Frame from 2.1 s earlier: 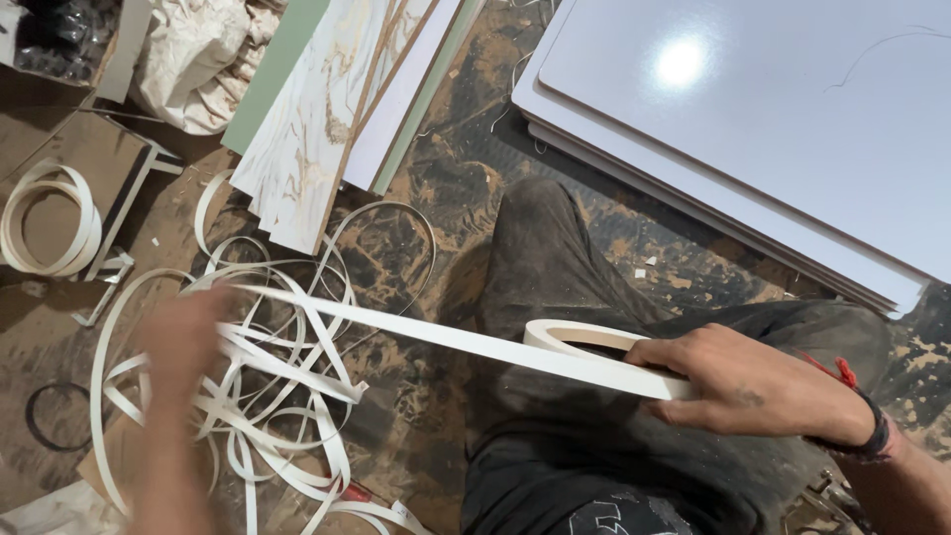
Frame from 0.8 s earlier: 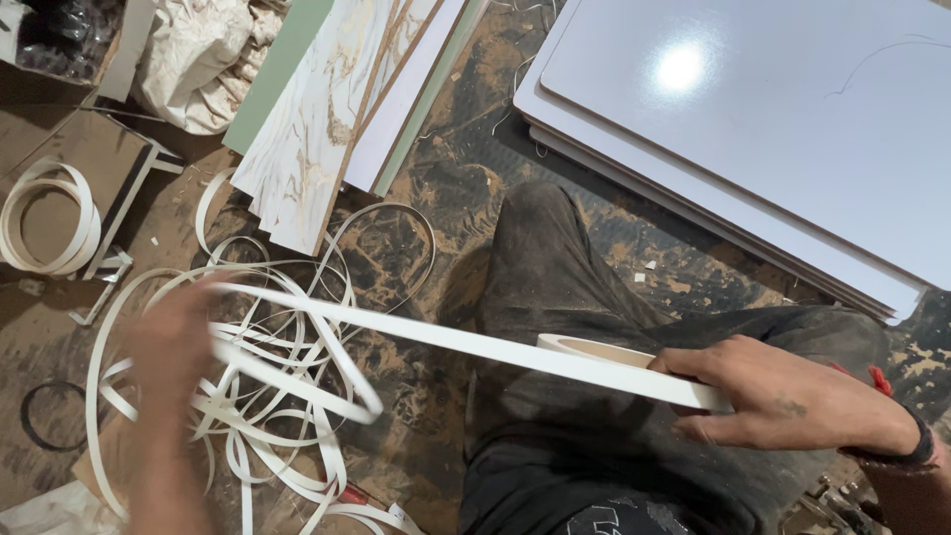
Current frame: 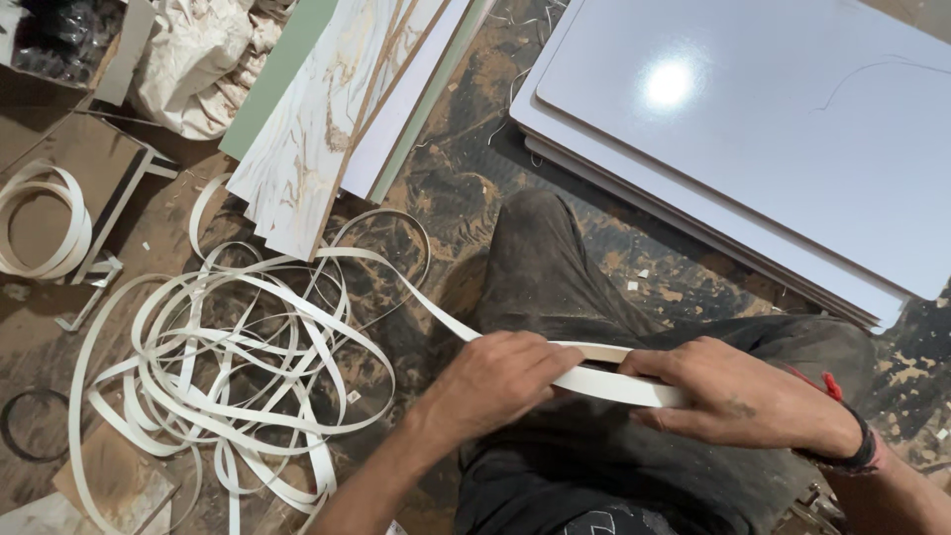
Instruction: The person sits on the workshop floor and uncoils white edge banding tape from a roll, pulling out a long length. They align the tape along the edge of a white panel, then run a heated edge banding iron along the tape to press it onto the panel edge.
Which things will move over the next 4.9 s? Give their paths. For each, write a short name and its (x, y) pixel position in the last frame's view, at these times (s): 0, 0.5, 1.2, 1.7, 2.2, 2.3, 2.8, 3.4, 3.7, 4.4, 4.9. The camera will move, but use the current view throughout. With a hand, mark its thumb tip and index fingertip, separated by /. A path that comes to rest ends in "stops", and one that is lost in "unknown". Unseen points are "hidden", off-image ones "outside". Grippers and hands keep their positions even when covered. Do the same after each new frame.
tape roll with cardboard core: (602, 372) (611, 369) (600, 362) (608, 358) (598, 353) (605, 351) (594, 357) (605, 349) stops
long white edge banding strip: (230, 372) (272, 367) (233, 369) (276, 364) (279, 365) (236, 362) (249, 356) (273, 356) (244, 349) (243, 350) (244, 359)
left hand: (554, 394)/(570, 351) (242, 337)/(252, 317) (549, 395)/(553, 339) (265, 315)/(281, 296) (270, 297)/(267, 269) (409, 324)/(406, 280) (449, 363)/(444, 346) (250, 302)/(251, 274) (559, 391)/(556, 333) (108, 343)/(97, 353) (586, 385)/(586, 339)
right hand: (647, 420)/(615, 377) (658, 425)/(627, 383) (642, 411)/(620, 377) (644, 411)/(624, 377) (653, 406)/(630, 377) (645, 404)/(621, 377) (630, 416)/(615, 385) (651, 402)/(631, 375) (635, 401)/(608, 363) (660, 399)/(640, 372) (634, 396)/(615, 357)

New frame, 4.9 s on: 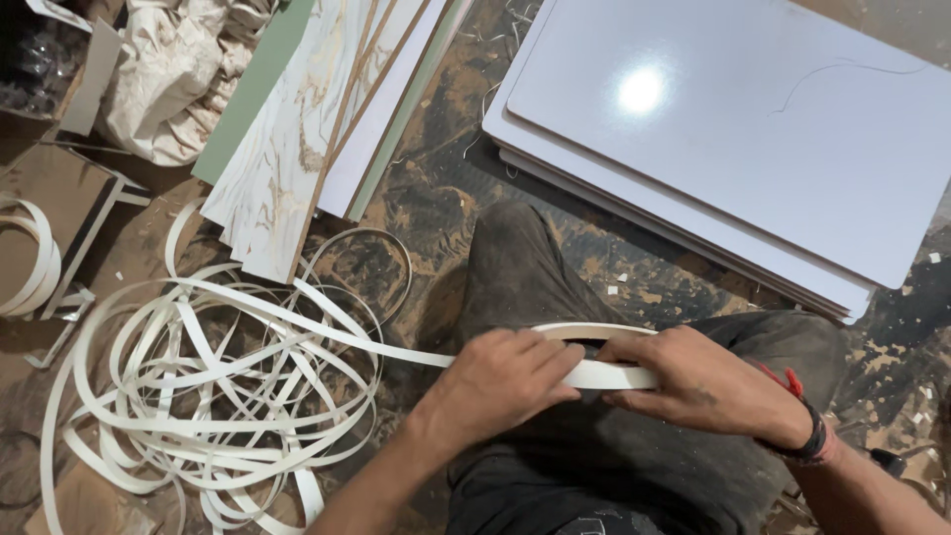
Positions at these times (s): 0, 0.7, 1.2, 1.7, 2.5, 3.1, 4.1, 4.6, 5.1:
left hand: (567, 392)/(565, 345) (93, 399)/(78, 415) (576, 384)/(575, 348) (182, 331)/(198, 316) (545, 393)/(550, 352) (76, 416)/(45, 431) (100, 358)/(103, 351) (387, 328)/(380, 280) (502, 373)/(506, 345)
right hand: (616, 399)/(595, 362) (639, 406)/(617, 374) (616, 399)/(598, 357) (635, 407)/(610, 383) (614, 407)/(596, 372) (647, 401)/(618, 372) (635, 408)/(617, 381) (624, 408)/(613, 377) (616, 427)/(589, 369)

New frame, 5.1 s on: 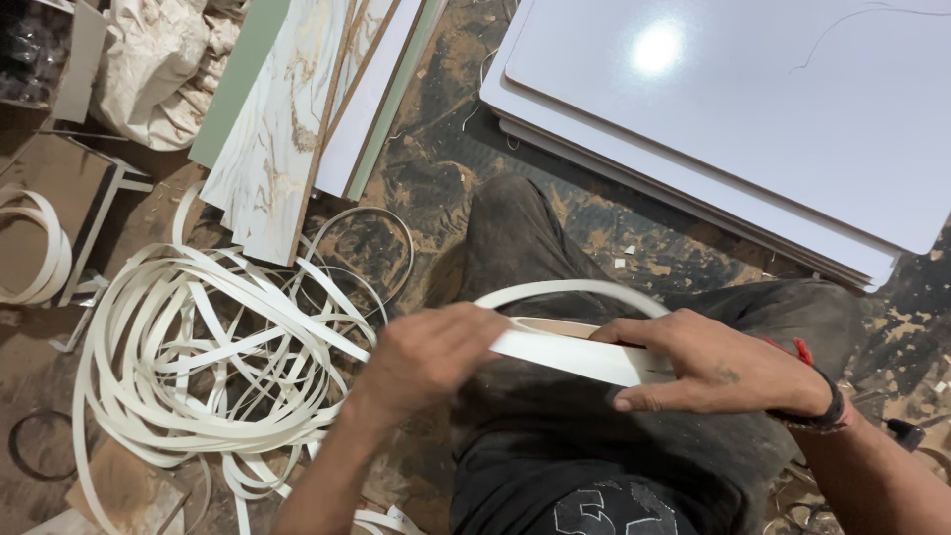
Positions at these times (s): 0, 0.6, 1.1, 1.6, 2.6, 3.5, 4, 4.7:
tape roll with cardboard core: (580, 348) (546, 326) (599, 337) (578, 337) (592, 327) (583, 325) (580, 313) (603, 331)
long white edge banding strip: (215, 360) (273, 362) (226, 365) (220, 367) (266, 351) (228, 341) (215, 358) (244, 350)
left hand: (500, 353)/(503, 325) (246, 310)/(258, 297) (74, 404)/(61, 410) (542, 382)/(531, 330) (242, 321)/(245, 281) (81, 327)/(64, 329) (510, 345)/(508, 283) (199, 275)/(219, 257)
right hand: (615, 406)/(589, 347) (600, 360)/(573, 305) (646, 375)/(621, 338) (614, 374)/(597, 338) (646, 377)/(623, 340) (635, 365)/(617, 334) (612, 355)/(600, 326) (631, 379)/(614, 338)

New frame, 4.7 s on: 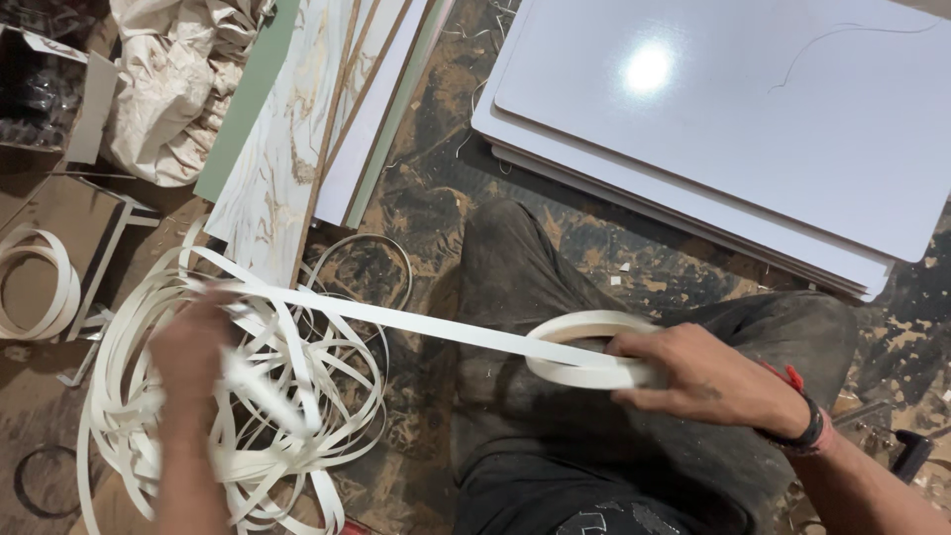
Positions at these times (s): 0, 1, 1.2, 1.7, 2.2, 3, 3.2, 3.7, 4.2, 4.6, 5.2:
tape roll with cardboard core: (597, 349) (567, 358) (582, 348) (580, 338) (583, 333) (590, 356) (589, 338) (615, 345) (624, 343) (645, 347) (714, 350)
long white edge banding strip: (245, 379) (225, 373) (217, 376) (249, 384) (226, 378) (231, 383) (233, 381) (238, 374) (237, 384) (242, 351) (312, 320)
left hand: (202, 306)/(221, 288) (494, 363)/(497, 332) (358, 347)/(367, 330) (242, 342)/(230, 315) (520, 351)/(519, 319) (117, 320)/(127, 313) (131, 349)/(102, 329) (594, 363)/(613, 314) (205, 311)/(209, 320) (426, 313)/(429, 277) (324, 254)/(333, 242)
right hand: (627, 396)/(608, 356) (598, 370)/(582, 333) (616, 376)/(607, 345) (628, 381)/(619, 348) (626, 385)/(617, 346) (635, 393)/(624, 362) (639, 389)/(632, 355) (626, 380)/(620, 360) (656, 394)/(648, 370) (652, 389)/(643, 355) (734, 389)/(724, 361)

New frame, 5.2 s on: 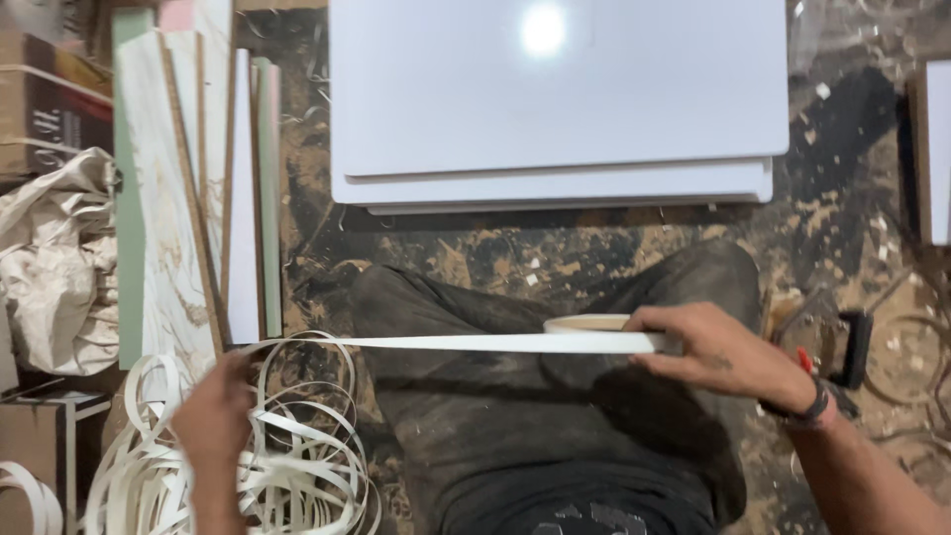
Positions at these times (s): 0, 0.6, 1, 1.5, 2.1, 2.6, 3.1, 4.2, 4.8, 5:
tape roll with cardboard core: (606, 331) (606, 353) (628, 337) (613, 349) (620, 356) (642, 403) outside hidden hidden hidden
long white edge banding strip: (260, 446) (274, 442) (263, 428) (237, 466) (247, 458) (240, 444) (280, 410) (246, 450) outside outside
left hand: (247, 380)/(252, 365) (531, 355)/(551, 325) (246, 352)/(237, 342) (569, 366)/(575, 333) (378, 320)/(376, 309) (385, 332)/(384, 330) (417, 331)/(415, 327) (414, 345)/(414, 332) (372, 444)/(358, 433) (404, 419)/(389, 401)
right hand: (633, 363)/(620, 338) (630, 375)/(617, 345) (660, 368)/(651, 346) (628, 374)/(618, 346) (656, 344)/(643, 331) (679, 360)/(670, 344) (809, 295)/(791, 301) (727, 253)/(739, 236) (770, 261)/(760, 261) (729, 270)/(722, 275)

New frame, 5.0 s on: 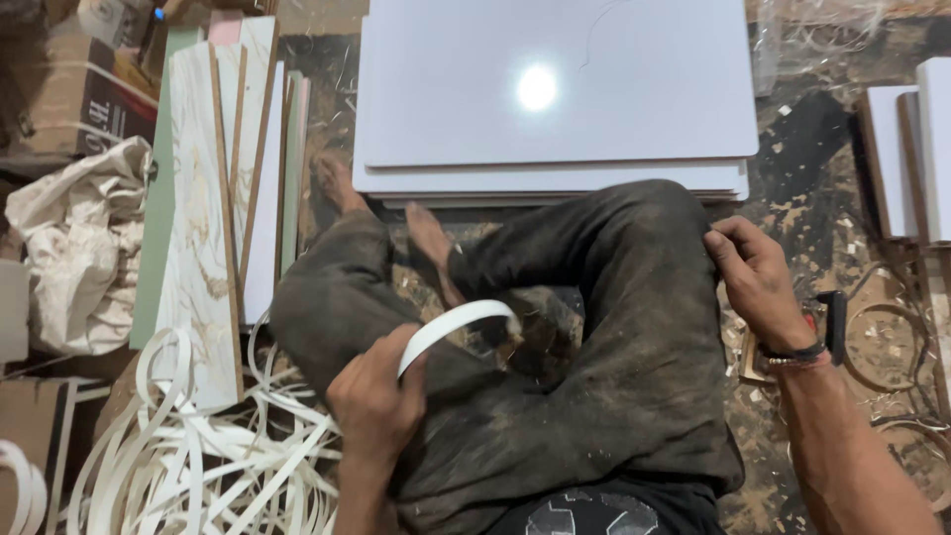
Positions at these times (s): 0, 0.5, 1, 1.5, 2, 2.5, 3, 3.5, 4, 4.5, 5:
long white edge banding strip: (201, 453) (210, 448) (233, 410) (280, 337) (315, 342) (313, 356) (329, 342) (287, 375) (238, 412) (215, 452) (240, 407)
glossy white panel: (557, 71) (557, 71) (557, 71) (557, 71) (557, 71) (565, 72) (563, 101) (552, 108) (591, 168) (809, 94) (709, 68)
left hand: (423, 347)/(412, 327) (473, 329)/(461, 306) (500, 376)/(504, 343) (478, 348)/(481, 316) (515, 357)/(513, 345) (527, 367)/(525, 354) (533, 352)/(528, 339) (539, 348)/(537, 337) (489, 330)/(488, 292) (574, 169)/(532, 84) (548, 187)/(516, 169)
right hand: (714, 237)/(707, 245) (728, 321)/(737, 329) (609, 377)/(593, 360) (585, 342)/(579, 332) (640, 234)/(641, 220) (662, 200)/(718, 154) (591, 297)/(577, 262) (622, 244)/(597, 207) (664, 323)/(619, 275) outside outside

